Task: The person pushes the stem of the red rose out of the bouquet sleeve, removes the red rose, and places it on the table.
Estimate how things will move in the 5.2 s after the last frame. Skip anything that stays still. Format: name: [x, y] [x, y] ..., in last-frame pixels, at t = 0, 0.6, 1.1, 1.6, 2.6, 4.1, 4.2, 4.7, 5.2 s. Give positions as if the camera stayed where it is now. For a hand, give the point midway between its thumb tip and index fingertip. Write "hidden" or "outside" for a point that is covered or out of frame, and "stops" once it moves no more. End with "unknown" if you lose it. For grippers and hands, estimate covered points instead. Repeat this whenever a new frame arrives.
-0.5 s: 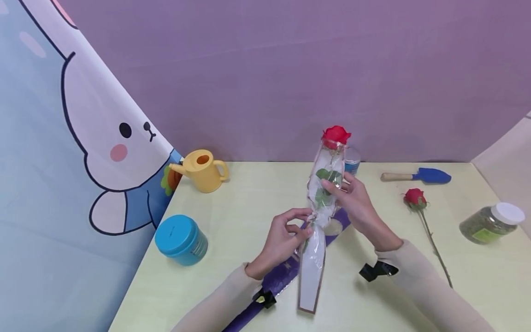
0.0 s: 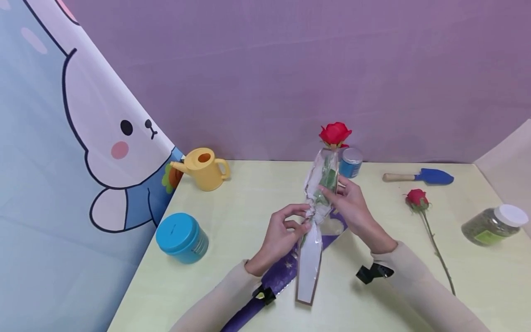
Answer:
red rose with leafy stem: [329, 179] [350, 163] [348, 165] [340, 172] [345, 181] [331, 178] [330, 179] [338, 172] [354, 166]
white and clear bouquet sleeve: [314, 228] [325, 217] [322, 219] [316, 226] [319, 233] [311, 241] [310, 241] [318, 243] [318, 234]
left hand: [309, 218] [312, 228] [313, 207] [309, 209] [312, 220] [309, 217] [308, 217] [313, 220] [313, 221]
right hand: [322, 182] [347, 160] [343, 163] [336, 169] [347, 161] [321, 183] [320, 186] [330, 176] [344, 163]

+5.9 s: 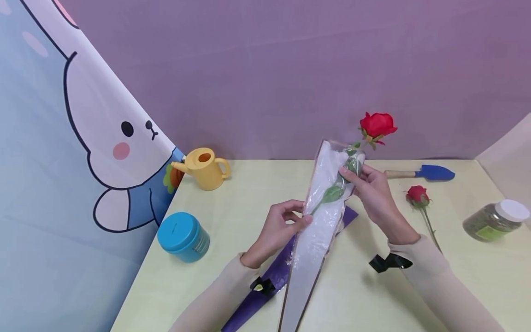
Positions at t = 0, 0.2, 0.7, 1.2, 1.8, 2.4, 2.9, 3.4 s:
red rose with leafy stem: [351, 166] [348, 166] [349, 171] [355, 170] [393, 152] [411, 164] [426, 174] [404, 206]
white and clear bouquet sleeve: [316, 232] [313, 230] [311, 231] [305, 235] [294, 234] [270, 223] [261, 222] [257, 227]
left hand: [310, 214] [307, 213] [304, 215] [299, 218] [288, 220] [268, 206] [262, 202] [259, 204]
right hand: [341, 167] [343, 164] [360, 152] [367, 149] [406, 133] unknown

